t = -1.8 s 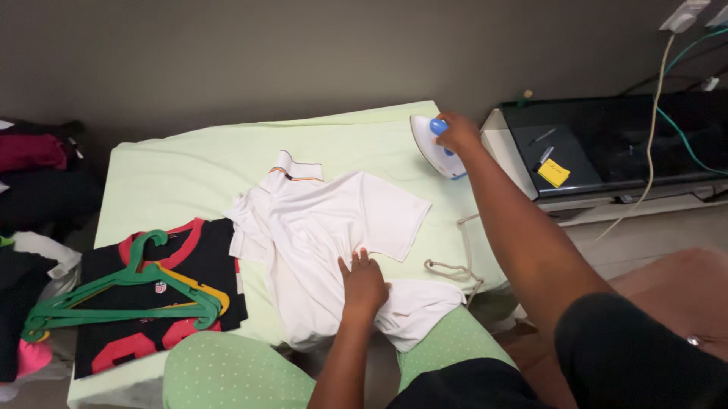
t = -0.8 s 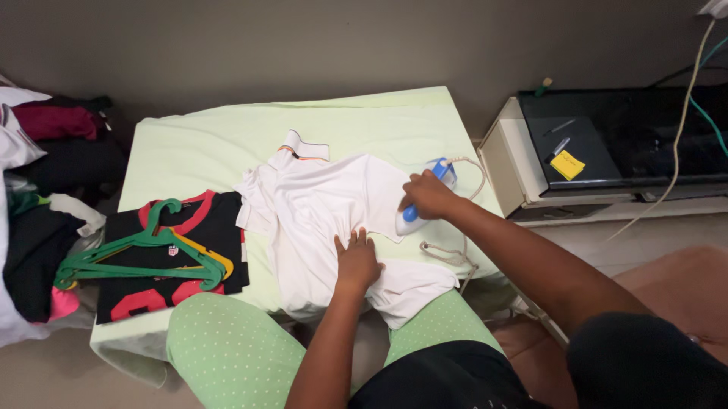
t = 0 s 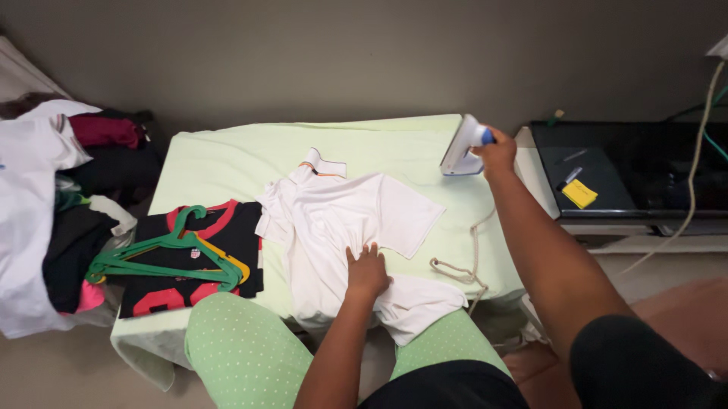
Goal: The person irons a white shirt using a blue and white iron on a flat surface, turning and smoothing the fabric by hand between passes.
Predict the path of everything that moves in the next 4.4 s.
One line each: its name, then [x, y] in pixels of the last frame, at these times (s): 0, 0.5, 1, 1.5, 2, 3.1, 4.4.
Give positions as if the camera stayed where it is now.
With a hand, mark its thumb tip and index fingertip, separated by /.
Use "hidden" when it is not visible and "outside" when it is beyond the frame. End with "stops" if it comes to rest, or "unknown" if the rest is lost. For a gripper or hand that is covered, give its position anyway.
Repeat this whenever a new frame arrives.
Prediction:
white polo shirt with orange-trimmed collar: [344, 236] [344, 236] [345, 237] [332, 256] [325, 250] [239, 38] [291, 194]
left hand: [391, 280]/[379, 253] [389, 279]/[378, 251] [387, 279]/[377, 257] [362, 245]/[349, 225] [331, 258]/[336, 252] [162, 13]/[145, 5] [314, 247]/[318, 229]
right hand: [471, 151]/[479, 128] [469, 163]/[490, 146] [410, 215]/[419, 208] [366, 259]/[365, 254] [342, 199]/[352, 190] outside [381, 219]/[377, 222]

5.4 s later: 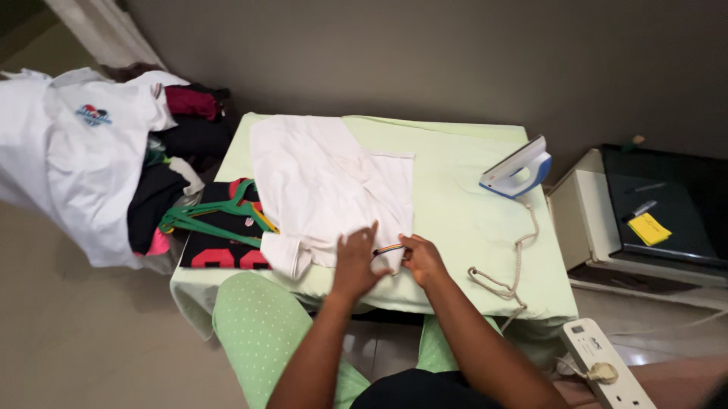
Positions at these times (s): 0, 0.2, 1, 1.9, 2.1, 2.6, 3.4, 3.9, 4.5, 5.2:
blue and white iron: [519, 172] [519, 172] [519, 172] [519, 172] [519, 172] [519, 172] [447, 207] [434, 204] [431, 189] [430, 209]
white polo shirt with orange-trimmed collar: [330, 193] [325, 192] [330, 191] [346, 193] [343, 194] [341, 186] [331, 184] [333, 180] [331, 180] [329, 186]
left hand: [389, 271]/[374, 224] [378, 252]/[382, 228] [360, 247]/[367, 237] [359, 259]/[371, 257] [361, 257]/[372, 255] [344, 241]/[353, 241] [346, 240]/[355, 241] [347, 238]/[356, 238] [353, 237]/[359, 242] [356, 238]/[357, 242]
right hand: [401, 234]/[399, 236] [401, 226]/[398, 235] [430, 161]/[428, 150] [479, 203]/[479, 193] [471, 199]/[484, 201] [510, 180]/[538, 183] [440, 186]/[447, 176] [429, 182]/[437, 174] [427, 168]/[431, 158] [424, 188]/[432, 178]

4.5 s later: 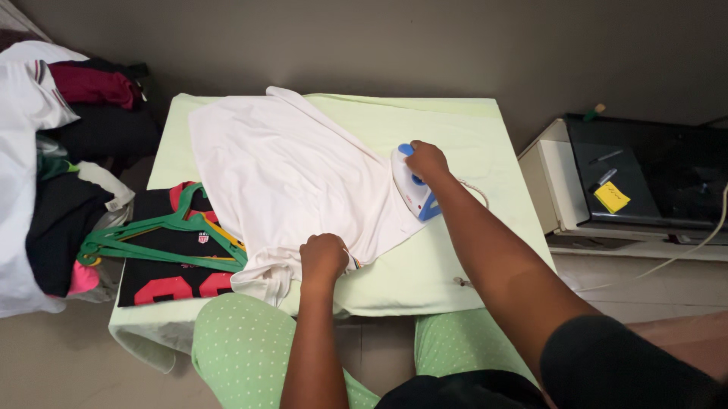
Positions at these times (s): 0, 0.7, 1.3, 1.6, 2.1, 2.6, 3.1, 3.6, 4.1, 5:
blue and white iron: [414, 183] [418, 209] [416, 213] [421, 200] [425, 192] [446, 215] [471, 188] [443, 176] [447, 178] [486, 211]
left hand: [337, 251]/[343, 254] [340, 251]/[341, 254] [403, 263]/[397, 227] [400, 275]/[385, 236] [402, 275]/[387, 234] unknown
right hand: [408, 159]/[411, 148] [410, 184]/[415, 171] [417, 190]/[417, 178] [422, 178]/[421, 164] [423, 171]/[425, 158] [437, 195]/[440, 176] [461, 176]/[462, 150] [428, 155]/[436, 143] [431, 158]/[438, 146] [464, 195]/[470, 177]

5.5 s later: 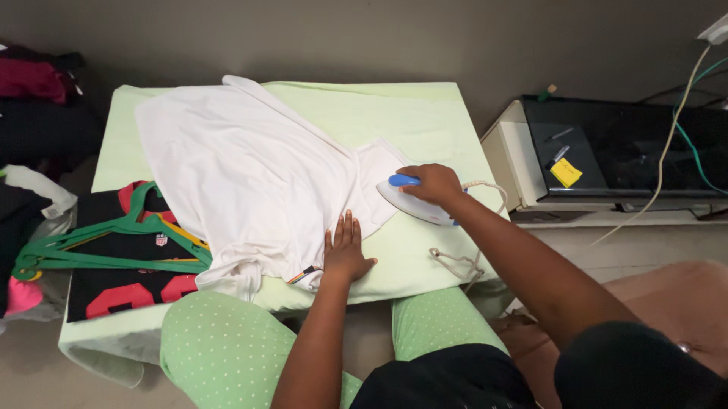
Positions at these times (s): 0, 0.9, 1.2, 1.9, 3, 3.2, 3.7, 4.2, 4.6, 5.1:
blue and white iron: [417, 199] [414, 216] [411, 221] [409, 227] [405, 199] [387, 194] [386, 185] [389, 186] [441, 178] [454, 127]
right hand: [401, 192]/[400, 172] [394, 208]/[394, 188] [391, 208]/[392, 189] [386, 211]/[391, 194] [392, 178]/[398, 168] [372, 173]/[379, 162] [374, 163]/[381, 151] [377, 166]/[383, 152] [445, 173]/[436, 153] [459, 135]/[476, 115]

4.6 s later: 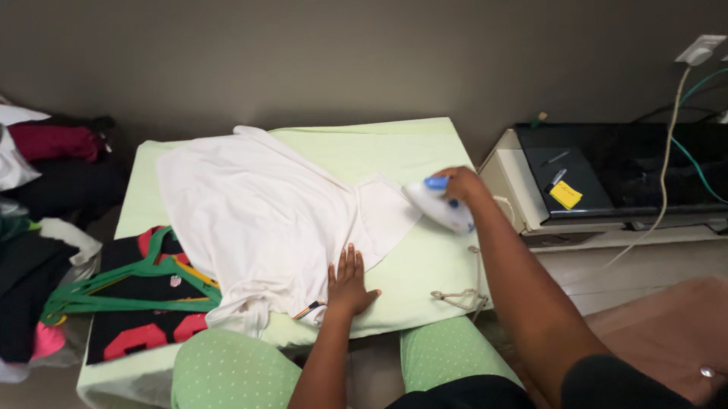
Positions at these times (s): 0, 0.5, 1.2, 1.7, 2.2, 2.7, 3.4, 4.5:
blue and white iron: [440, 203] [450, 153] [457, 156] stops
white polo shirt with orange-trimmed collar: [271, 222] [271, 222] [271, 222] [267, 235] [285, 251] [300, 242] [319, 256] [322, 210]
left hand: [380, 293]/[355, 250] [379, 292]/[354, 249] [370, 280]/[355, 252] [364, 266]/[360, 265] [382, 303]/[367, 286] [338, 305]/[328, 292] [321, 309]/[316, 289] [283, 268]/[246, 252]
right hand: [444, 198]/[435, 180] [456, 160]/[471, 140] [462, 197]/[477, 170] [405, 272]/[399, 234] [412, 255]/[394, 244] [441, 243]/[430, 236] [433, 297]/[425, 264] [380, 229]/[396, 206]

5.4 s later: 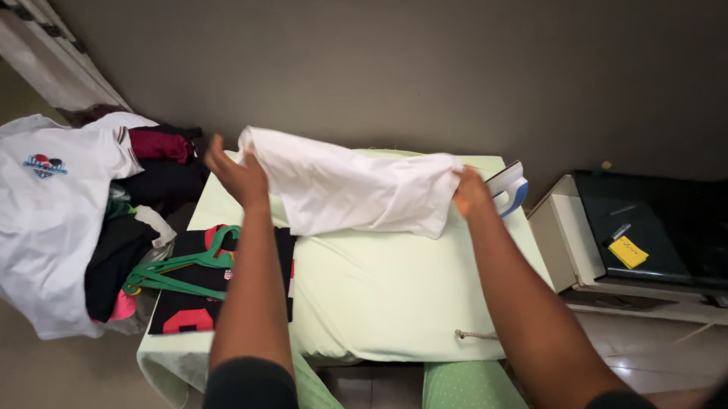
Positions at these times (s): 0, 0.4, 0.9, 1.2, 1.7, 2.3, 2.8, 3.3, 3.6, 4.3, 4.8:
white polo shirt with orange-trimmed collar: [355, 191] [358, 199] [358, 201] [374, 218] [370, 150] [381, 93] [383, 219] [386, 243] [393, 250] [390, 249] [387, 249]
left hand: [252, 153]/[224, 140] [324, 230]/[299, 218] [313, 209]/[309, 211] [325, 232]/[329, 231] [317, 118]/[298, 124] [310, 78]/[299, 94] [303, 232]/[307, 234] [287, 281]/[276, 281] [287, 296]/[275, 290] [284, 299]/[280, 293] [302, 295]/[284, 284]
right hand: [462, 166]/[456, 162] [432, 219]/[439, 209] [430, 223]/[432, 225] [441, 233]/[437, 236] [439, 105]/[433, 108] [462, 63]/[455, 66] [456, 218]/[451, 217] [484, 266]/[496, 252] [513, 289]/[514, 267] [516, 303]/[519, 292] [508, 238]/[526, 228]

